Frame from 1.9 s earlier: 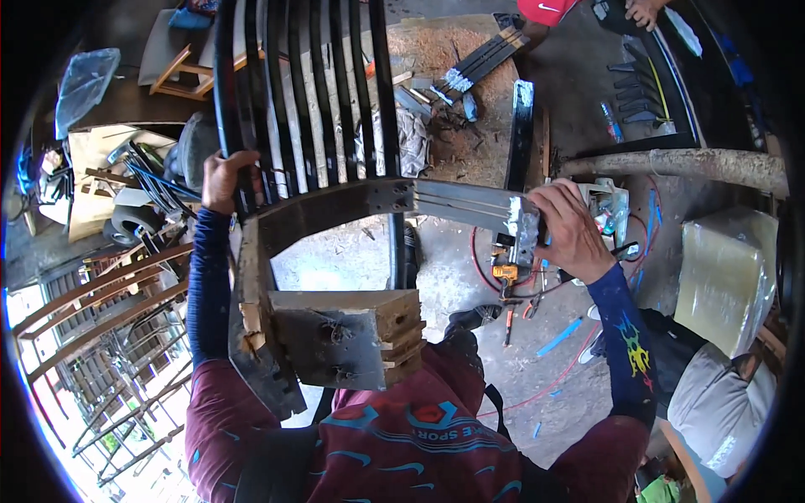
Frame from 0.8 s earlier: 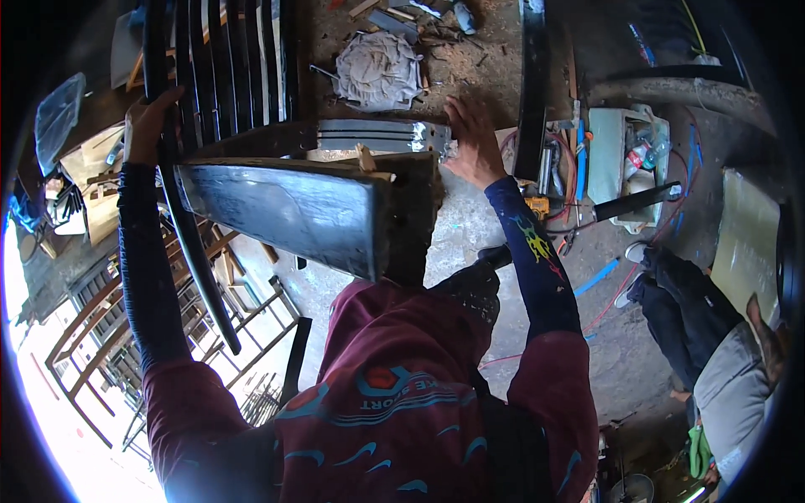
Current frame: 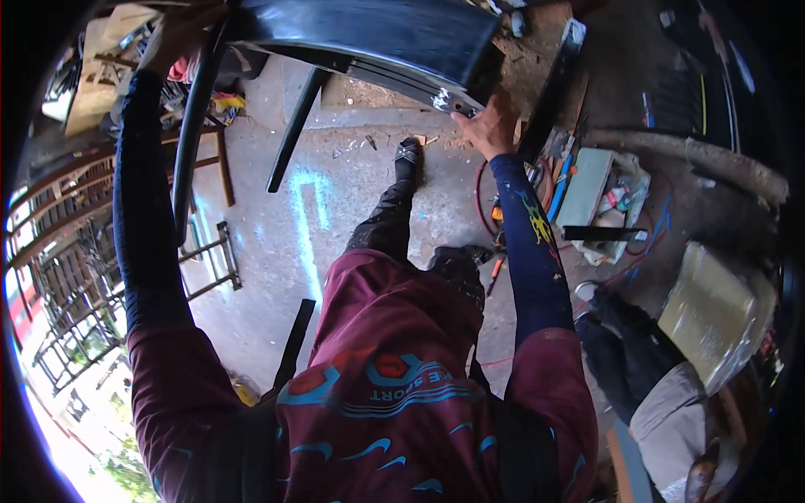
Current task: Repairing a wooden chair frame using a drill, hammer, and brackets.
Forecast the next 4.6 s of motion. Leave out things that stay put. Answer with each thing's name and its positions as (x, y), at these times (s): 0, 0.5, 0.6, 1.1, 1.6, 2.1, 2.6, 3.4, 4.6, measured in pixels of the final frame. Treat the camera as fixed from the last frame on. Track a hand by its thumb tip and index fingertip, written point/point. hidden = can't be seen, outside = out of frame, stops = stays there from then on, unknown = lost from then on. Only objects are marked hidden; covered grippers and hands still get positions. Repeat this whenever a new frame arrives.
black slatted wooden chair frame: (308, 38) (330, 54) (327, 52) (326, 44) (328, 41) (325, 3) stops
dark joint block with two holes: (463, 106) (467, 99) (465, 98) (465, 99) (460, 110) (493, 135) (538, 173) (488, 246) (522, 176)
pink rag: hidden hidden hidden hidden (129, 148) (397, 187) (426, 181) (461, 274) (501, 202)
left hand: (209, 19)/(222, 1) (231, 14)/(225, 16) (230, 15)/(226, 16) (226, 13)/(227, 10) (171, 85)/(170, 63) (414, 156)/(415, 152) (458, 165)/(461, 153) (485, 261)/(481, 256) (522, 172)/(524, 172)
right hand: (459, 110)/(483, 79) (460, 112)/(460, 93) (458, 113)/(459, 92) (463, 113)/(461, 98) (455, 112)/(461, 90) (466, 113)/(472, 91) (527, 195)/(554, 161) (499, 275)/(500, 273) (514, 259)/(513, 259)

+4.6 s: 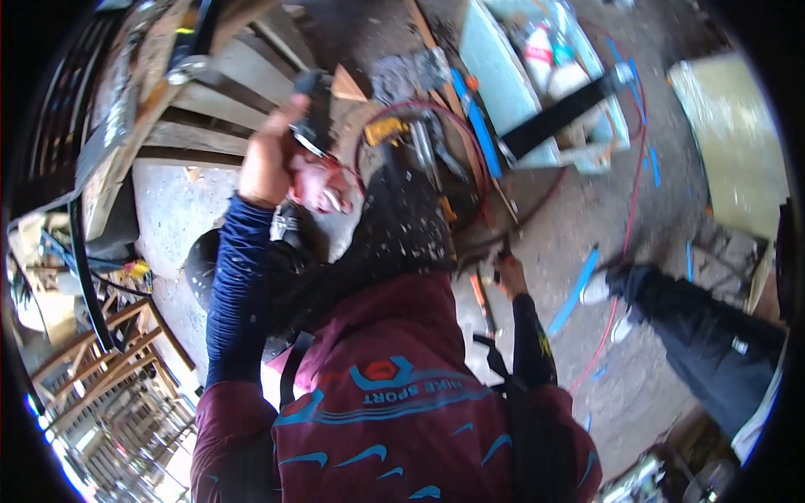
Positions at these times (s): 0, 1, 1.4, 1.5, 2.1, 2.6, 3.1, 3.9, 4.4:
dark joint block with two holes: (312, 111) (318, 127) (329, 144) (334, 151) (326, 155) (335, 184) (332, 192) (311, 167) (324, 169)
pink rag: (320, 184) (345, 195) (346, 213) (349, 217) (337, 231) (356, 252) (348, 262) (297, 231) (285, 207)
orange-handled pliers: (504, 251) (504, 251) (487, 259) (495, 264) (399, 182) (363, 174) (355, 179) (335, 172) (339, 177)
left hand: (291, 102)/(321, 105) (288, 103)/(333, 118) (297, 114)/(343, 123) (303, 119)/(347, 122) (305, 137)/(349, 135) (304, 153)/(343, 146) (299, 161)/(333, 162) (336, 191)/(314, 165) (347, 177)/(309, 173)
right hand: (496, 260)/(496, 262) (469, 302)/(491, 295) (481, 264)/(494, 253) (490, 266)/(490, 259) (405, 199)/(384, 170) (384, 169)/(382, 123) (372, 179)/(372, 133) (358, 165)/(359, 145) (358, 170)/(363, 156)

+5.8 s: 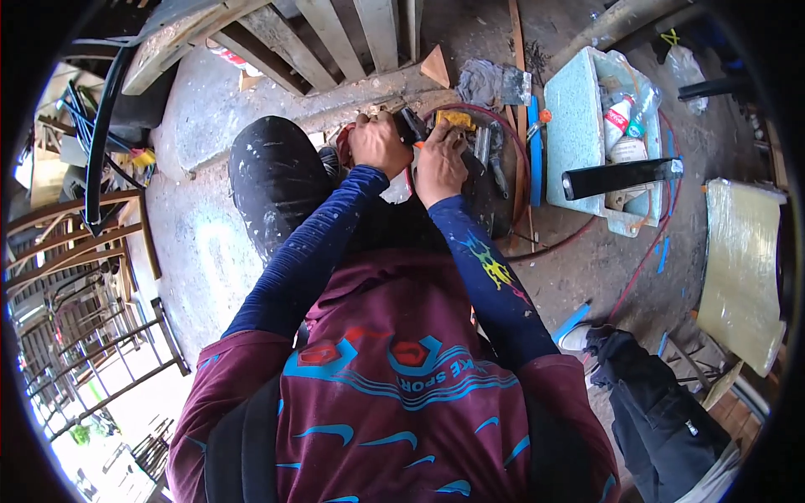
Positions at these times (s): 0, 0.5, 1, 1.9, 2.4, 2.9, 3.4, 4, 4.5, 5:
dark joint block with two holes: (402, 128) (406, 128) (402, 128) (406, 146) (411, 144) (405, 92) (397, 91) (423, 116) (412, 96) (288, 46)
pink rag: (346, 141) (348, 143) (346, 144) (359, 127) (366, 123) (391, 115) (433, 104) (447, 153) (353, 170) (321, 138)
orange-handled pliers: (419, 136) (421, 138) (418, 137) (428, 159) (436, 161) (500, 187) hidden hidden hidden hidden
left hand: (402, 144)/(386, 128) (404, 144)/(387, 129) (405, 141)/(386, 127) (398, 156)/(393, 135) (405, 155)/(401, 136) (418, 106)/(395, 89) (424, 119)/(419, 84) (444, 139)/(442, 98) (359, 107)/(374, 97) (298, 70)/(309, 74)
right hand: (424, 147)/(447, 123) (426, 143)/(452, 116) (427, 140)/(450, 121) (429, 179)/(435, 168) (435, 187)/(433, 180) (484, 190)/(481, 171) (500, 218)/(520, 204) (432, 159)/(455, 97) (444, 128)/(432, 32) (318, 86)/(318, 4)

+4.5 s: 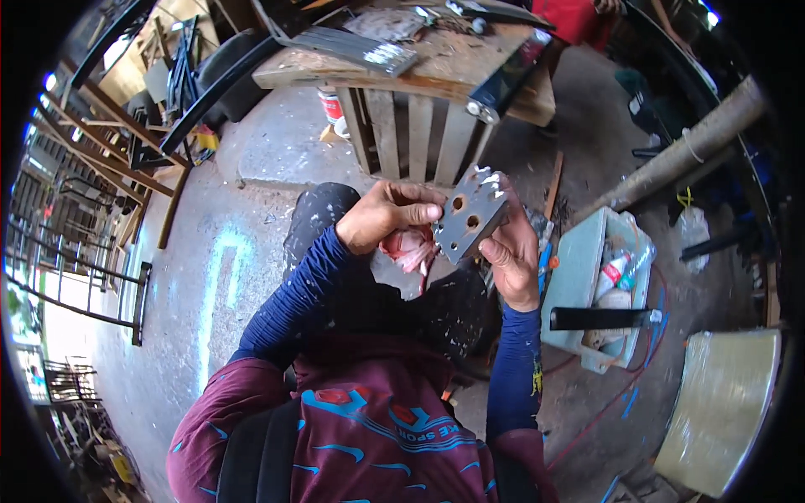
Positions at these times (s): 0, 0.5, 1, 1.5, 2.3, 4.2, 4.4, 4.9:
dark joint block with two holes: (470, 214) (408, 140) (419, 89) (401, 53) (404, 44) (405, 44) (396, 31) (395, 32)
pink rag: (409, 248) (396, 215) (347, 204) (346, 108) (351, 12) hidden hidden hidden
left hand: (433, 207)/(442, 204) (404, 159)/(408, 166) (359, 141)/(369, 141) (352, 44)/(368, 16) (378, 67)/(398, 50) (379, 62)/(406, 47) (387, 60)/(409, 49) (385, 63)/(403, 50)
right hand: (486, 240)/(499, 175) (415, 179)/(444, 126) (424, 107)/(436, 61) (407, 55)/(418, 33) (395, 42)/(411, 18) (586, 129)/(606, 125) (525, 353)/(521, 358) (422, 420)/(436, 414)

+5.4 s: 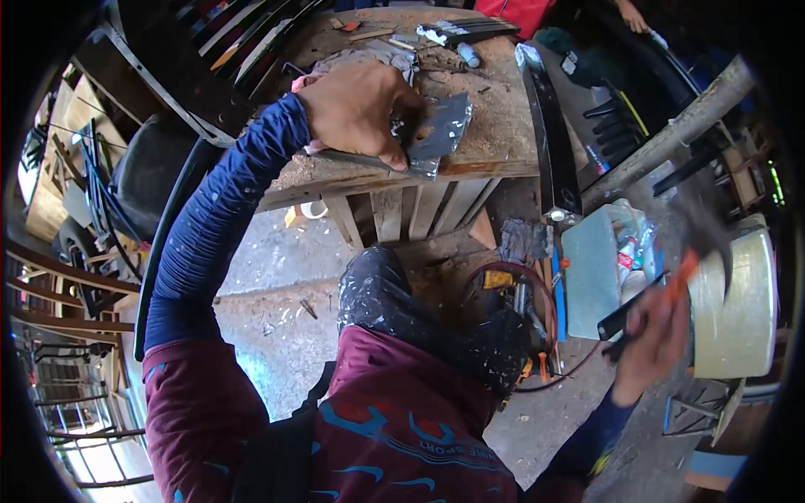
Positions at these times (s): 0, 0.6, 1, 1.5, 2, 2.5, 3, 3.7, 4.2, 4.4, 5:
dark joint block with two holes: (438, 128) (452, 134) (458, 134) (447, 133) (449, 135) (423, 124) (404, 100) (437, 117) stops
pink rag: (306, 88) (310, 95) (317, 93) (308, 93) (313, 120) (308, 138) (322, 133) (303, 128) (275, 83) stops
orange-handled claw hammer: (682, 274) (365, 35) (400, 78) (408, 76) (506, 44) (547, 297) (448, 284) (440, 290) stops
left hand: (397, 160)/(417, 104) (397, 170)/(407, 111) (403, 172)/(430, 113) (404, 172)/(428, 124) (401, 173)/(423, 100) (382, 163)/(414, 111) (383, 153)/(395, 100) (363, 142)/(397, 71) (346, 142)/(366, 104) stops
right hand: (667, 301)/(676, 270) (512, 56)/(440, 30) (524, 64)/(458, 41) (504, 98)/(453, 82) (582, 89)/(554, 51) (544, 305)/(558, 286) (444, 288)/(444, 285) (420, 136)/(449, 97) (420, 136)/(450, 100) (424, 139)/(449, 98) (420, 135)/(446, 92)

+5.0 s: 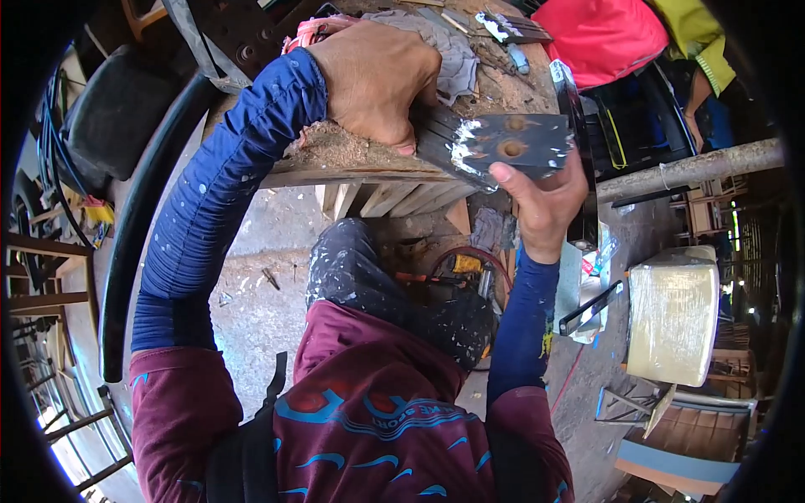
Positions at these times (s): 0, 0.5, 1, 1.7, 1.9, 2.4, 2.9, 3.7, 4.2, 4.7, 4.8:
dark joint block with two holes: (513, 143) (506, 142) (514, 145) (479, 173) (500, 169) (493, 137) (510, 149) (447, 90) (468, 110) (475, 122) (477, 125)
pink rag: (320, 33) (331, 39) (384, 114) (400, 134) (427, 154) (364, 54) (373, 88) (339, 96) (354, 111) (347, 124) (345, 126)
orange-handled claw hammer: (415, 278) (415, 278) (415, 278) (415, 278) (408, 278) (495, 284) (554, 142) (566, 355) (631, 297) (640, 167) (638, 167)
left hand: (395, 132)/(423, 96) (437, 146)/(479, 76) (462, 178)/(490, 132) (483, 203)/(514, 158) (489, 205)/(527, 166) (438, 160)/(494, 84) (455, 182)/(488, 127) (402, 135)/(432, 90) (424, 140)/(461, 88) (432, 145)/(467, 93) (430, 145)/(465, 92)
right hand: (496, 161)/(529, 121) (488, 162)/(517, 126) (487, 165)/(513, 132) (446, 281)/(446, 279) (415, 279)/(417, 280) (517, 311)/(510, 291) (611, 159)/(588, 121) (554, 366)/(556, 361) (602, 310)/(615, 290) (625, 193)/(635, 162) (620, 195)/(629, 161)

